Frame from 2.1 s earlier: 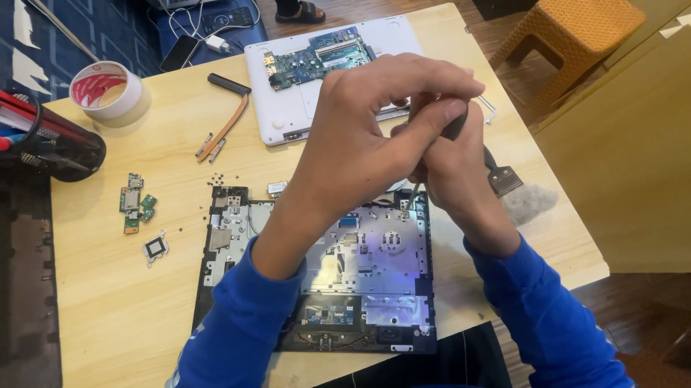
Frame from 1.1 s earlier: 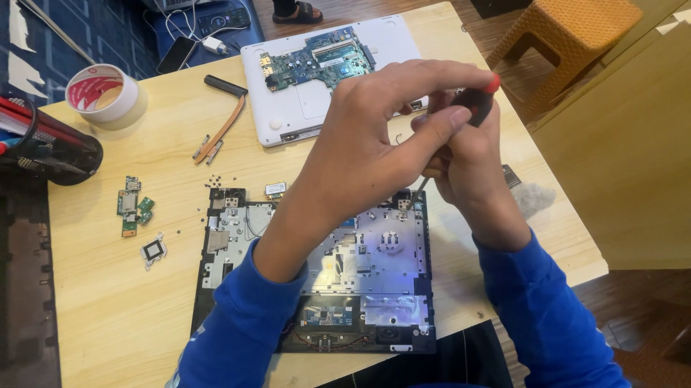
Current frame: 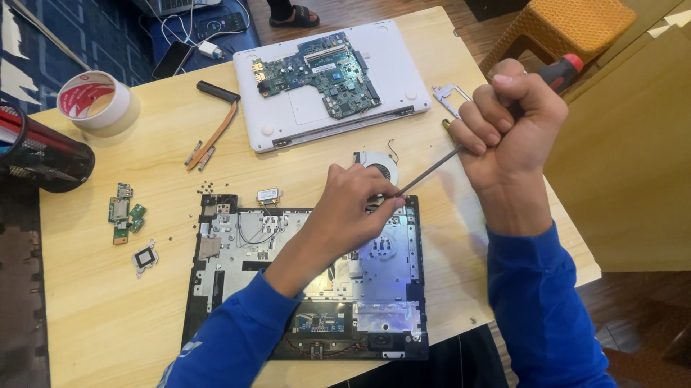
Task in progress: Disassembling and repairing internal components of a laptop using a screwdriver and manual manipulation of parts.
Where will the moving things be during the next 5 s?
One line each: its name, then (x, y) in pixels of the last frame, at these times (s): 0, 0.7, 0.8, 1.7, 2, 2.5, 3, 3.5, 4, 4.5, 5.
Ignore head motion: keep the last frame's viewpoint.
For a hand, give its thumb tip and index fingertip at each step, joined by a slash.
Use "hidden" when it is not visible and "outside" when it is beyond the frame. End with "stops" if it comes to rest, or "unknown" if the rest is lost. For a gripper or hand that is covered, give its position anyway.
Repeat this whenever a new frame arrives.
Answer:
red and black screwdriver: (499, 116) (493, 125) (496, 123) (481, 128) (477, 131) (476, 135) (439, 155) (474, 152) (456, 170) (450, 172) (459, 149)
left hand: (405, 201)/(401, 204) (403, 206)/(398, 200) (400, 214)/(399, 200) (402, 228)/(398, 192) (404, 222)/(396, 198) (404, 221)/(397, 197) (405, 225)/(398, 193) (509, 96)/(493, 114) (503, 112)/(473, 106) (500, 115)/(471, 117) (491, 153)/(482, 125)
right hand: (495, 82)/(519, 110) (478, 94)/(503, 124) (481, 94)/(506, 123) (449, 112)/(478, 132) (444, 113)/(470, 131) (441, 119)/(471, 135) (390, 156)/(419, 166) (428, 117)/(441, 136) (429, 190)/(411, 165) (410, 205)/(430, 185) (427, 168)/(441, 175)

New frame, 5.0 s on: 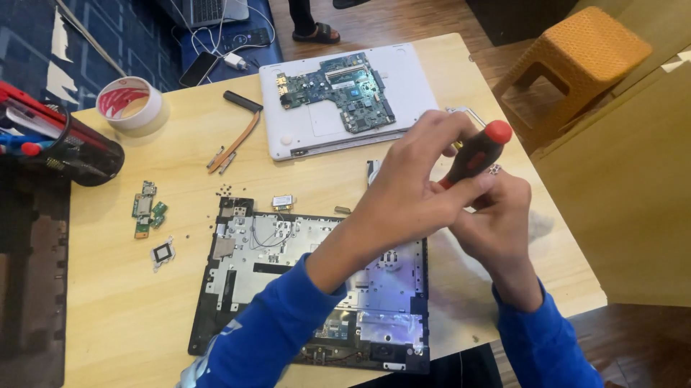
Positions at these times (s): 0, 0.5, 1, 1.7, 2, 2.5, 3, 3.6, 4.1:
red and black screwdriver: (462, 172) (470, 188) (473, 199) (466, 191) (467, 184) (462, 193) (457, 194) (465, 182) (473, 186)
left hand: (492, 179)/(484, 152) (456, 192)/(504, 151) (543, 193)/(560, 192) (498, 176)/(504, 140) (510, 183)/(498, 167) (512, 170)/(502, 176) (486, 159)/(508, 158) (521, 190)/(510, 175) (526, 194)/(516, 184)
right hand: (432, 188)/(444, 195) (450, 201)/(450, 187) (437, 194)/(441, 191) (423, 217)/(419, 192) (428, 220)/(434, 201) (417, 207)/(442, 203) (430, 215)/(433, 208) (440, 223)/(455, 215) (438, 221)/(442, 231)

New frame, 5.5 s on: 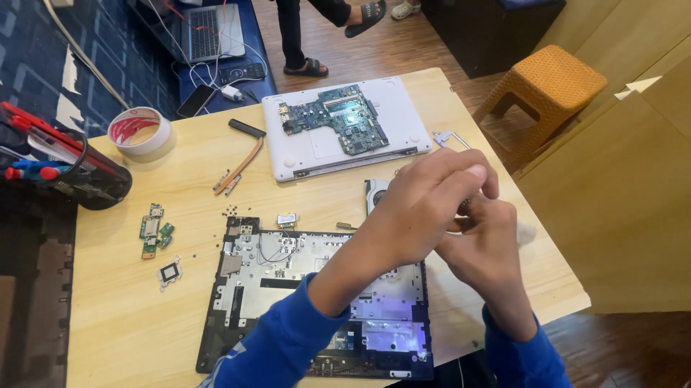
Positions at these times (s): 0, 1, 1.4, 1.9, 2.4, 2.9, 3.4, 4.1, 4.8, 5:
red and black screwdriver: (466, 207) (439, 205) (427, 210) (436, 194) (444, 179) (446, 177) (432, 189) (447, 184) (485, 166) (478, 171)
black laptop chassis with metal plate: (322, 302) (329, 302) (350, 299) stops
long green port circuit board: (151, 230) (151, 230) (151, 230) (151, 230) (151, 230) (151, 230) (154, 218) (152, 223) (183, 202) (245, 211)
left hand: (477, 172)/(484, 206) (279, 348)/(232, 329) (329, 363)/(287, 348) (299, 348)/(279, 338) (256, 200)/(250, 203) (307, 241)/(301, 229) (133, 214)/(139, 211) (163, 224)/(144, 218) (189, 202)/(179, 199) (247, 210)/(245, 207)
right hand: (434, 224)/(433, 217) (434, 163)/(432, 185) (419, 172)/(417, 191) (439, 152)/(417, 178) (462, 147)/(427, 166) (459, 164)/(428, 166) (408, 189)/(418, 172) (448, 161)/(440, 172) (502, 141)/(471, 159) (468, 150)/(465, 171)

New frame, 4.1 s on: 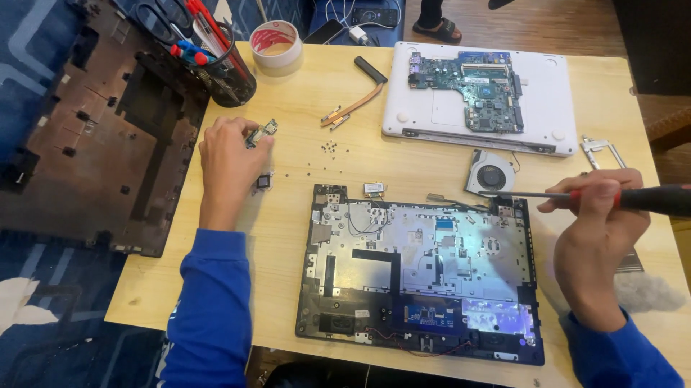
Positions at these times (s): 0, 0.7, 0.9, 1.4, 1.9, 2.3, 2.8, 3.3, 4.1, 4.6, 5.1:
red and black screwdriver: (594, 198) (659, 194) (653, 197) (570, 183) (543, 196) stops
long green port circuit board: (260, 134) (295, 121) (347, 149) (335, 144) (314, 133) (323, 134) (348, 152) (365, 162) (421, 189) (434, 183) (423, 193)
left hand: (269, 137)/(255, 126) (300, 122)/(293, 116) (350, 149)/(349, 146) (336, 148)/(341, 141) (316, 136)/(320, 129) (325, 137)/(330, 131) (353, 154)/(359, 149) (368, 165)/(375, 161) (388, 182)/(403, 169) (366, 166)/(368, 166) (366, 176)/(363, 180)
right hand: (606, 173)/(582, 183) outside/(636, 181) (643, 167)/(625, 191) (564, 199)/(558, 170) (532, 199)/(531, 195) (518, 198)/(530, 190) (456, 207)/(455, 200) (450, 212)/(452, 190) (446, 191)/(447, 187) (465, 187)/(461, 183) (448, 196)/(448, 193)

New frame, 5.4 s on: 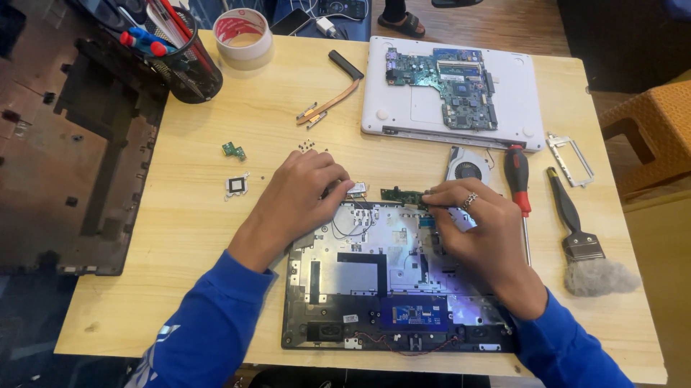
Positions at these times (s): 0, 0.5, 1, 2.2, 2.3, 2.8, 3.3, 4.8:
long green port circuit board: (406, 197) (406, 192) (396, 195) (400, 188) (400, 193) (388, 171) (397, 200) (314, 227)
left hand: (350, 183)/(347, 183) (279, 126)/(278, 133) (262, 124)/(264, 131) (339, 154)/(339, 161) (373, 183)/(372, 183) (360, 180)/(372, 173) (366, 193)/(385, 182) (314, 209)/(313, 192)
right hand: (433, 204)/(425, 201) (435, 205)/(429, 201) (425, 205)/(417, 201) (434, 201)/(431, 176) (430, 204)/(428, 178) (420, 208)/(424, 178) (423, 213)/(426, 194) (351, 231)/(345, 210)

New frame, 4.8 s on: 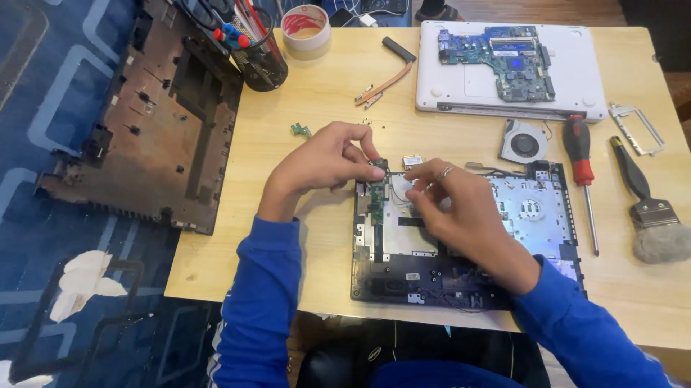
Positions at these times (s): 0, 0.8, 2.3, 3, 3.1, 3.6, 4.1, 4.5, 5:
long green port circuit board: (377, 194) (363, 203) (363, 203) (375, 203) stops
small green circuit board: (300, 130) (300, 130) (300, 130) (301, 131) (301, 131) (301, 131) (301, 138) (353, 140) (379, 166)
left hand: (377, 177)/(376, 163) (362, 193)/(362, 181) (363, 195)/(359, 175) (316, 117)/(310, 114) (311, 116)/(308, 115) (294, 124)/(290, 126) (298, 145)/(299, 129) (346, 139)/(351, 128) (373, 174)/(377, 164)
right hand: (413, 195)/(408, 175) (377, 241)/(366, 221) (380, 248)/(360, 223) (384, 233)/(371, 209) (392, 216)/(383, 197) (430, 189)/(437, 175) (441, 189)/(461, 174) (447, 183)/(468, 160) (443, 194)/(442, 160)

